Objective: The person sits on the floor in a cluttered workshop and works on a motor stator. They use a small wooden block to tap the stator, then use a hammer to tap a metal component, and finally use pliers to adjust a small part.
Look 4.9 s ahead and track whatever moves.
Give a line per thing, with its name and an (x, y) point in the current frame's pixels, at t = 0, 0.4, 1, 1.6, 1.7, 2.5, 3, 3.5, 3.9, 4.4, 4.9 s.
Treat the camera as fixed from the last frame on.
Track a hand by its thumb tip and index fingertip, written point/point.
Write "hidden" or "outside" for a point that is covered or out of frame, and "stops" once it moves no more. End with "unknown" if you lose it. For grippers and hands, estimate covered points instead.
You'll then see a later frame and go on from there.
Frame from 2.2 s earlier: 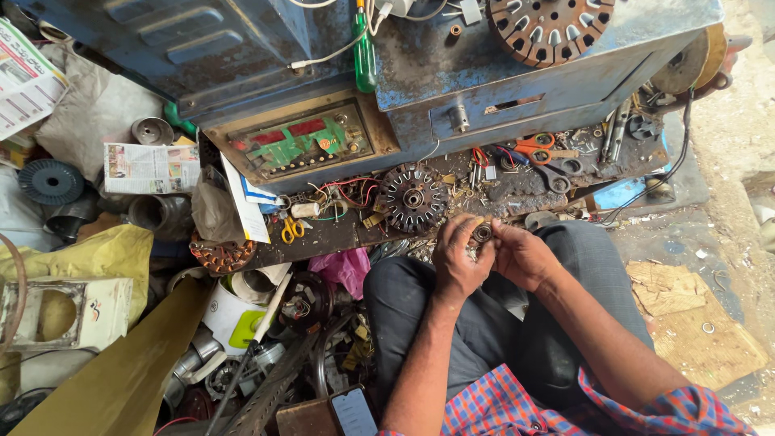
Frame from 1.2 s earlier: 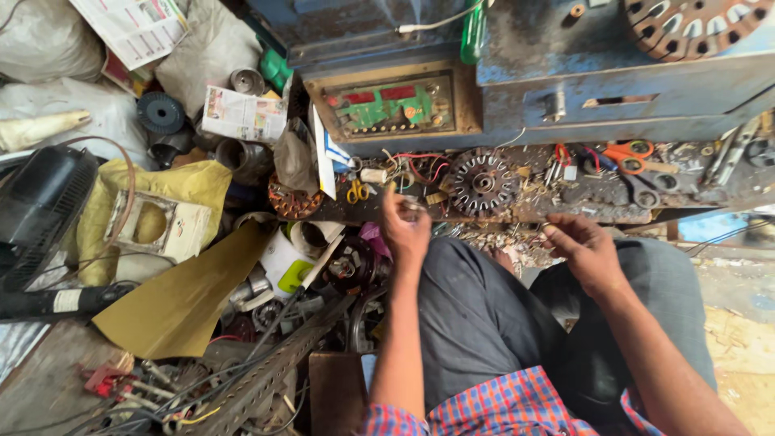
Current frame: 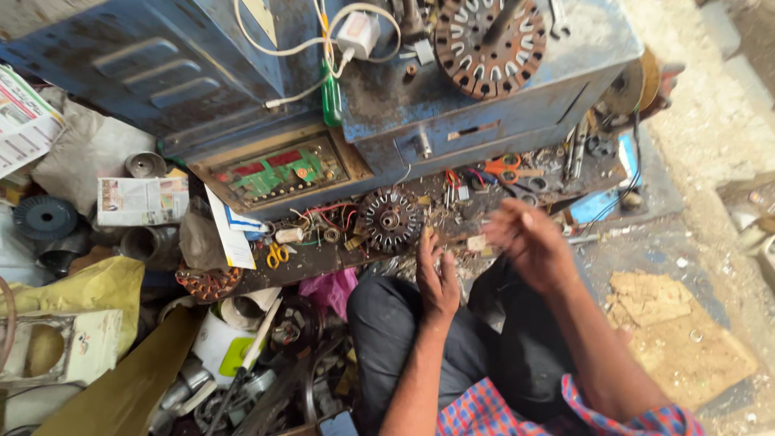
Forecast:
round slotted motor stator with shaft: (390, 220) (390, 220) (390, 220) (390, 220) (390, 220) (390, 220) (390, 220) (382, 229) (443, 250) (477, 263) (481, 271)
small knife with yellowish handle: (569, 153) (569, 153) (563, 154) (557, 160) (556, 163) (545, 227) (439, 257) (357, 264) (384, 265) (464, 271) (467, 268)
left hand: (449, 256)/(425, 231) (453, 253)/(425, 233) (452, 252)/(419, 232) (452, 252)/(423, 232) (452, 253)/(422, 232) (453, 259)/(435, 242) (445, 274)/(440, 263) (357, 274)/(368, 262) (387, 267)/(399, 270) (453, 257)/(437, 275) (470, 261)/(449, 281)
right hand: (525, 220)/(507, 203) (558, 173)/(576, 162) (562, 170)/(572, 167) (564, 168)/(574, 154) (563, 155)/(572, 147) (556, 213)/(553, 216) (457, 266)/(454, 258) (367, 237)/(389, 193) (458, 211)/(440, 211) (500, 226)/(469, 226) (501, 228)/(468, 225)

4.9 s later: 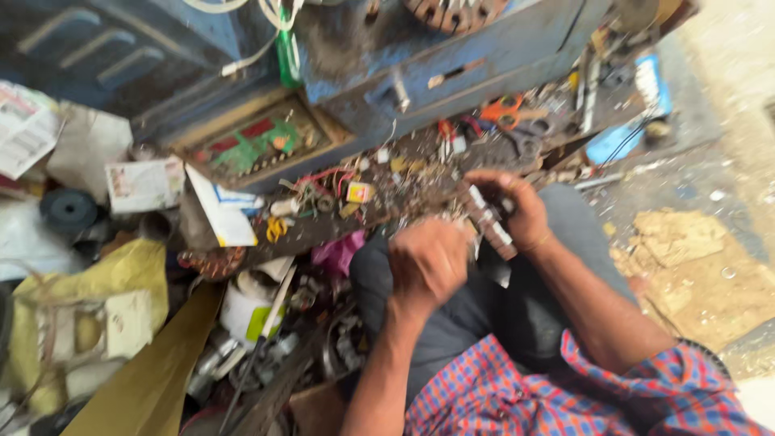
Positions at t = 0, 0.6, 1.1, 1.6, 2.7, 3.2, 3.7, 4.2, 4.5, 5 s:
round slotted motor stator with shaft: (489, 222) (486, 211) (490, 216) (497, 206) (488, 210) (491, 221) (491, 217) (496, 216) (476, 233) (490, 212)
small knife with yellowish handle: (463, 221) (464, 216) (460, 223) hidden (488, 235) (492, 245) (489, 245) (468, 211) (469, 221) (471, 238)
left hand: (467, 213)/(446, 235) (460, 210)/(441, 231) (462, 217)/(454, 207) (504, 256)/(481, 229) (488, 222)/(466, 239) (482, 238)/(472, 248) (484, 235)/(465, 249) (456, 205)/(455, 205) (492, 253)/(452, 199) (471, 250)/(460, 239)
right hand: (510, 174)/(474, 172) (507, 178)/(473, 173) (515, 176)/(482, 167) (521, 173)/(485, 181) (512, 179)/(481, 178) (515, 182)/(485, 180) (514, 186)/(480, 177) (518, 182)/(476, 171) (517, 200)/(479, 173) (511, 180)/(478, 187)

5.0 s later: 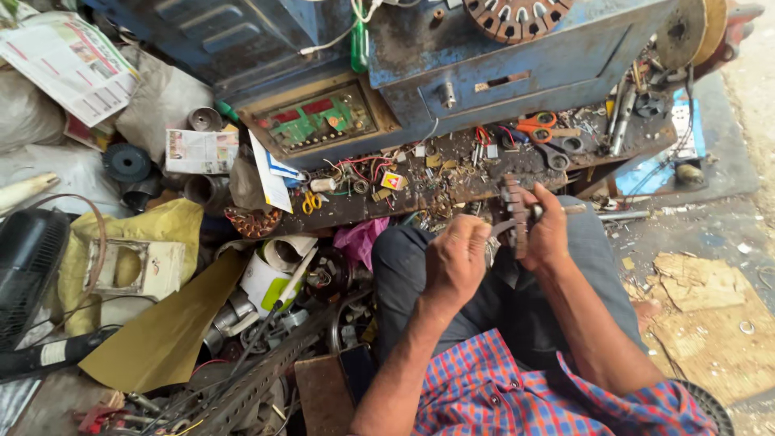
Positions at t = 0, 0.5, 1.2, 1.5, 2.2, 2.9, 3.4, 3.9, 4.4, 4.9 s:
round slotted motor stator with shaft: (516, 217) (520, 222) (516, 212) (518, 215) (515, 225) (508, 236) (507, 241) (506, 231) (514, 214) (512, 219)
small knife with yellowish handle: (498, 228) (509, 242) (500, 222) (496, 220) (482, 204) (497, 231) (488, 229) (495, 240) (502, 251) (491, 219)
left hand: (496, 238)/(487, 228) (496, 236)/(498, 236) (497, 228)/(488, 232) (485, 224)/(475, 229) (481, 227)/(482, 228) (478, 220)/(480, 220) (477, 216)/(477, 217) (517, 259)/(494, 238) (496, 253)/(493, 254) (488, 232)/(487, 234)
right hand: (540, 190)/(508, 193) (539, 193)/(506, 192) (539, 188)/(511, 185) (545, 186)/(509, 179) (536, 198)/(504, 183) (529, 203)/(496, 189) (528, 207)/(497, 190) (535, 205)/(503, 181) (536, 186)/(505, 184) (537, 191)/(508, 181)

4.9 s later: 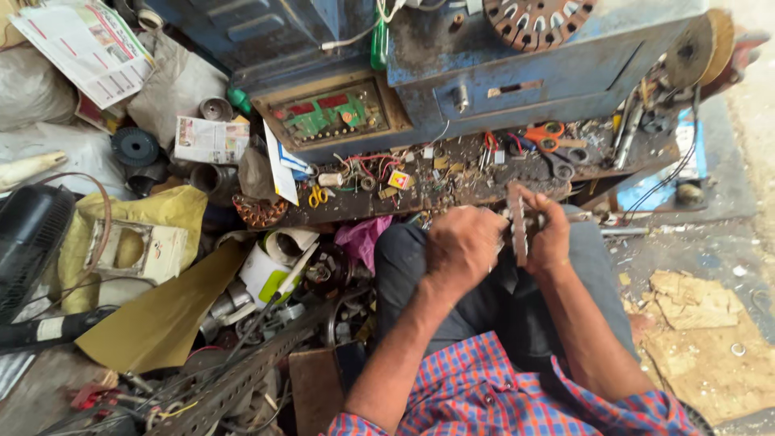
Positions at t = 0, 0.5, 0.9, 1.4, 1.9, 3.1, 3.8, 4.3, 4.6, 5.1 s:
round slotted motor stator with shaft: (518, 225) (513, 233) (514, 249) (509, 244) stops
small knife with yellowish handle: (503, 222) (493, 209) (488, 227) (472, 211) (495, 218) (509, 223) stops
left hand: (499, 235)/(498, 237) (487, 221)/(480, 231) (489, 227)/(488, 234) (482, 224)/(476, 233) (486, 228)/(475, 239) (508, 225)/(493, 233) stops
right hand: (545, 199)/(516, 189) (533, 212)/(502, 196) (538, 212)/(503, 196) (531, 215)/(499, 198) (518, 221)/(493, 205) (515, 210)/(495, 203) stops

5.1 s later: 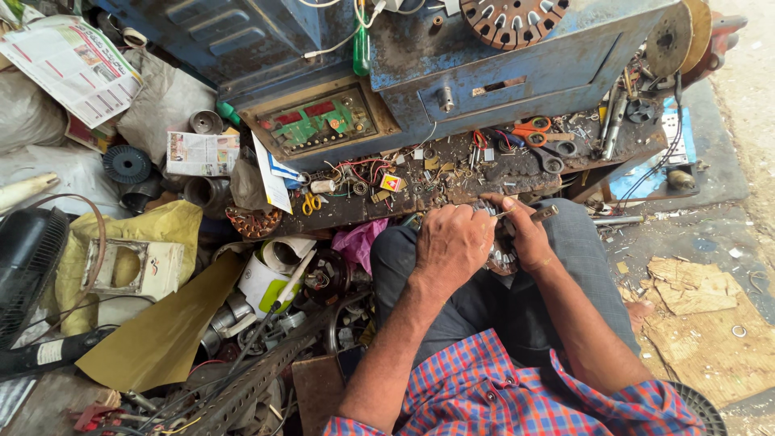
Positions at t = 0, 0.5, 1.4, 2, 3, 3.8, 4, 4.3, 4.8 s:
small knife with yellowish handle: (498, 216) (498, 214) (493, 235) (481, 221) (482, 218) (482, 254) (468, 217) (477, 242) (487, 253)
left hand: (495, 222)/(479, 230) (496, 222)/(478, 229) (490, 229)/(470, 239) (471, 235)/(470, 234) (479, 237)/(480, 235) (482, 268)/(481, 262) (459, 230)/(463, 234) (474, 252)/(477, 246) (484, 262)/(486, 261)
right hand: (508, 201)/(484, 198) (509, 201)/(484, 198) (521, 192)/(487, 193) (524, 192)/(492, 190) (531, 196)/(498, 189) stops

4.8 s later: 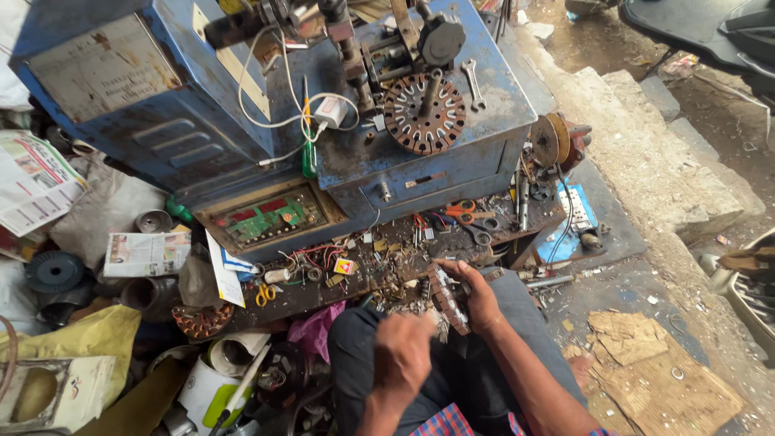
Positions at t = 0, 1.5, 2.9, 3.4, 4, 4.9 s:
small knife with yellowish handle: (430, 316) (423, 289) hidden (415, 275) (435, 273) (435, 294)
left hand: (428, 325)/(430, 324) (423, 309)/(423, 309) (464, 328)/(436, 296) (405, 278)/(404, 277) (426, 291)/(431, 275) (436, 310)/(440, 293)

